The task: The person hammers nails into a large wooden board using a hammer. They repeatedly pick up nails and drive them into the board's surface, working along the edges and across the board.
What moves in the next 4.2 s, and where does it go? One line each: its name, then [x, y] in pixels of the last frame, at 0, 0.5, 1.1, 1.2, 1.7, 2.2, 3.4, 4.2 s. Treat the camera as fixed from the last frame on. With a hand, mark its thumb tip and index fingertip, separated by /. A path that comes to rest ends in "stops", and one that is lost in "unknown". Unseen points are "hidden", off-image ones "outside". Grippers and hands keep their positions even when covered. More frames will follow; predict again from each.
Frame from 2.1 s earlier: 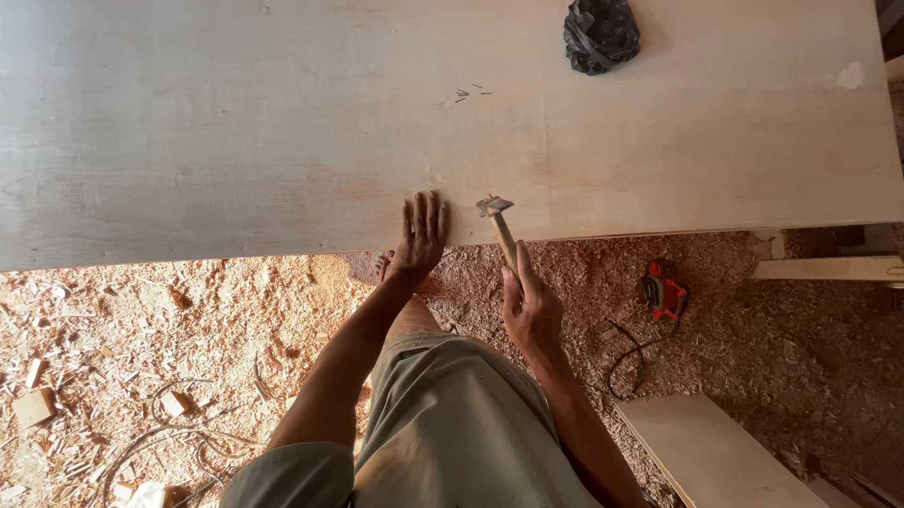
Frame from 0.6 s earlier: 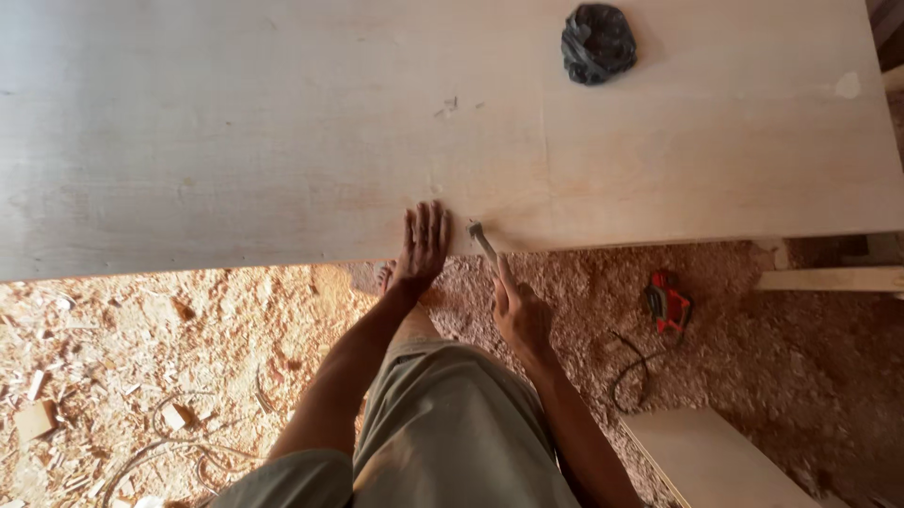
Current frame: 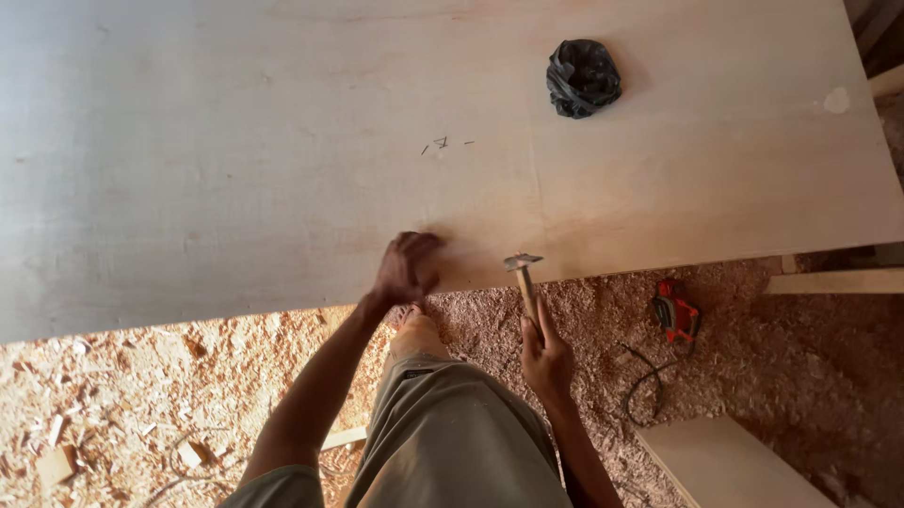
wooden-handled hammer: [527, 289] [535, 293] [583, 311] [591, 315] [641, 335] [619, 309] [576, 284] [588, 285]
left hand: [428, 277]/[440, 244] [413, 166]/[413, 166] [459, 268]/[467, 261] [494, 281]/[496, 277] [544, 286]/[541, 281] [543, 274]/[542, 271] [544, 277]/[538, 269] [528, 278]/[519, 253]
right hand: [527, 322]/[543, 294] [521, 320]/[543, 301] [579, 346]/[594, 322] [592, 352]/[603, 326] [650, 370]/[655, 342] [630, 342]/[630, 312] [593, 315]/[596, 286] [600, 314]/[609, 288]

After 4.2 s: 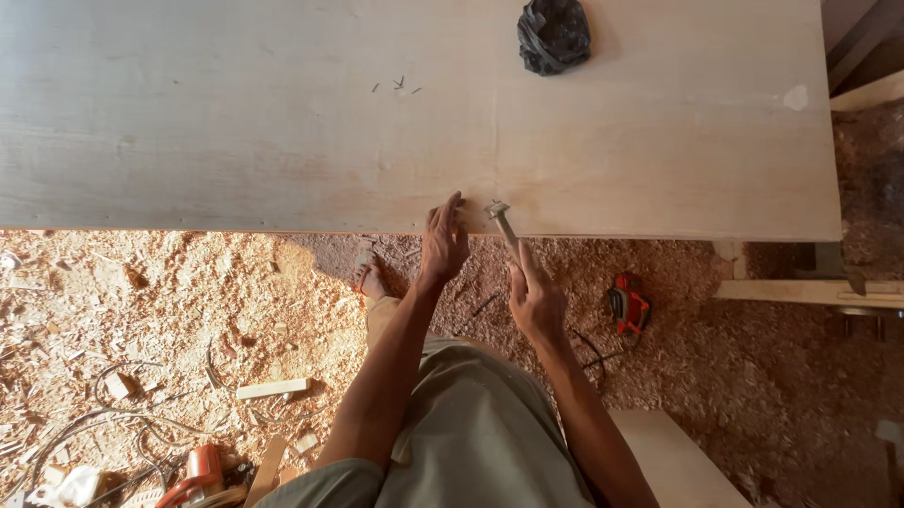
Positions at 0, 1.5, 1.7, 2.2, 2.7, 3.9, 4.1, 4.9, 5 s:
wooden-handled hammer: [508, 234] [504, 235] [510, 236] [532, 242] [531, 252] [653, 316] [629, 304] [574, 256] [568, 255]
left hand: [458, 219]/[456, 190] [470, 233]/[473, 210] [462, 245]/[492, 230] [346, 85]/[343, 85] [332, 79]/[332, 71] [536, 244]/[536, 243] [536, 242]/[535, 239] [539, 242]/[531, 232] [540, 242]/[532, 230]
right hand: [513, 267]/[527, 241] [506, 273]/[520, 246] [507, 270]/[524, 246] [510, 270]/[536, 256] [502, 273]/[531, 267] [642, 352]/[661, 326] [625, 338]/[639, 310] [583, 293]/[596, 268] [578, 293]/[590, 266]

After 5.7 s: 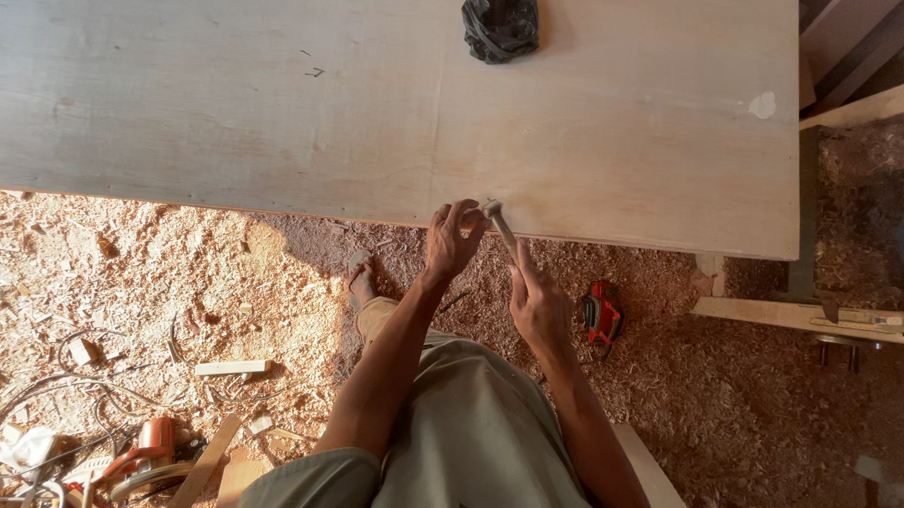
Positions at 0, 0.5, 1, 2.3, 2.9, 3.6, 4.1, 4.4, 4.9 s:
wooden-handled hammer: [506, 234] [509, 240] [508, 244] [533, 306] [597, 391] [485, 268] [498, 254] [495, 293] [424, 201]
left hand: [483, 221]/[477, 206] [457, 253]/[450, 211] [432, 235]/[457, 216] [436, 255]/[469, 234] [558, 321]/[584, 289] [418, 224]/[460, 210] [405, 215]/[452, 199] [351, 273]/[364, 243] [238, 192]/[240, 183]
right hand: [515, 272]/[526, 242] [518, 283]/[532, 257] [519, 288]/[531, 260] [531, 342]/[556, 317] [579, 398]/[586, 395] [480, 285]/[499, 261] [492, 274]/[511, 251] [484, 303]/[488, 297] [410, 212]/[419, 207]

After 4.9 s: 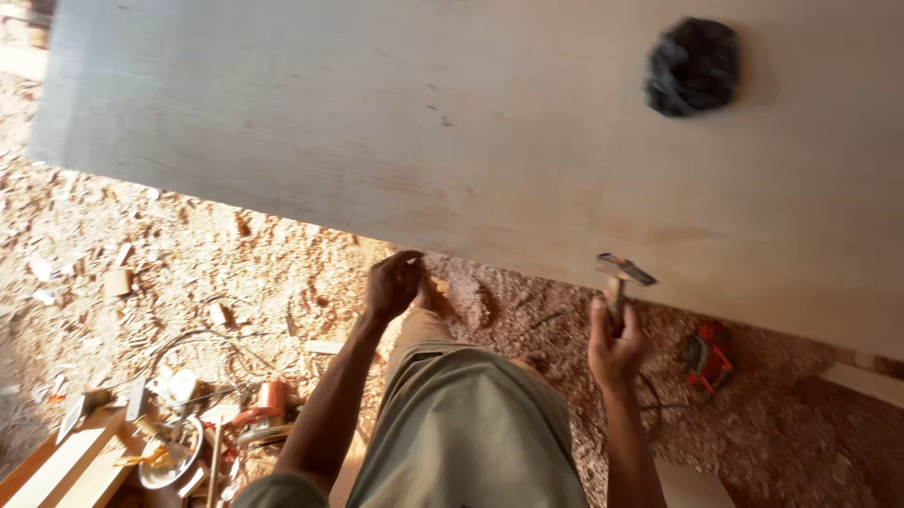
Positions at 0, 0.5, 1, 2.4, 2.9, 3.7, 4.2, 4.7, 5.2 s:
wooden-handled hammer: [616, 292] [488, 209] [491, 126] [326, 60] [334, 73] [348, 79] outside outside outside
left hand: [418, 263]/[419, 254] [389, 102]/[392, 100] [436, 65]/[430, 58] outside outside outside outside outside outside
right hand: [602, 304]/[607, 295] [467, 223]/[472, 219] [473, 142]/[475, 143] [321, 54]/[340, 51] [341, 68]/[362, 70] [345, 72]/[365, 71] outside outside outside

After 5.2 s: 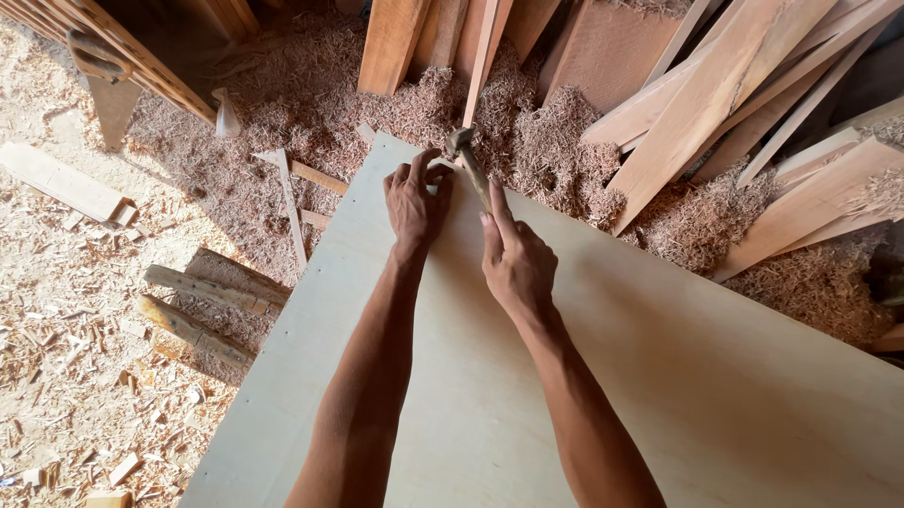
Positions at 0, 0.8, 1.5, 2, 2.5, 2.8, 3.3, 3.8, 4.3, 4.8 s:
wooden-handled hammer: [475, 172] [484, 164] [474, 173] [469, 174] [615, 465] [643, 497] [645, 496] [614, 482] outside [605, 481]
left hand: [448, 174]/[437, 151] [430, 177]/[409, 130] [431, 179]/[413, 130] [436, 180]/[443, 155] [453, 188]/[453, 173] [635, 397]/[634, 384] outside outside [665, 469]/[661, 453] [507, 256]/[501, 254]
right hand: [485, 218]/[497, 179] [497, 214]/[507, 173] [491, 222]/[493, 179] [500, 219]/[495, 183] [627, 499]/[632, 476] outside outside outside outside/[623, 506] outside/[630, 499]

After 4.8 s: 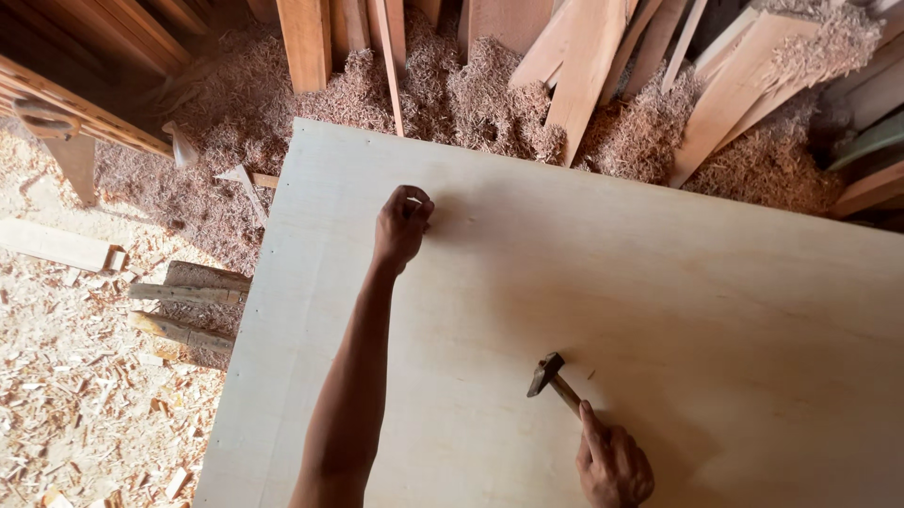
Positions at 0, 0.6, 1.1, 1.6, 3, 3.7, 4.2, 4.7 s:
wooden-handled hammer: [565, 391] [561, 391] [548, 338] [477, 175] [444, 148] [673, 321] [713, 335] [702, 324]
small metal nail: [421, 203] [431, 160] [428, 145] [424, 146] hidden hidden [444, 162] [444, 162]
small metal nail: [592, 375] [592, 375] [592, 375] [592, 375] [592, 375] [592, 375] [550, 294] [514, 224]
left hand: [430, 204]/[425, 204] [429, 164]/[432, 159] [425, 145]/[429, 145] [425, 147]/[419, 130] [413, 152]/[400, 114] [452, 197]/[450, 183] [589, 382]/[586, 379] [504, 223]/[508, 216]
right hand: [593, 420]/[587, 400] [590, 423]/[584, 402] [546, 369]/[566, 339] [484, 215]/[498, 188] [466, 194]/[461, 150] [679, 351]/[696, 324] [705, 365]/[729, 345] [697, 358]/[722, 334]

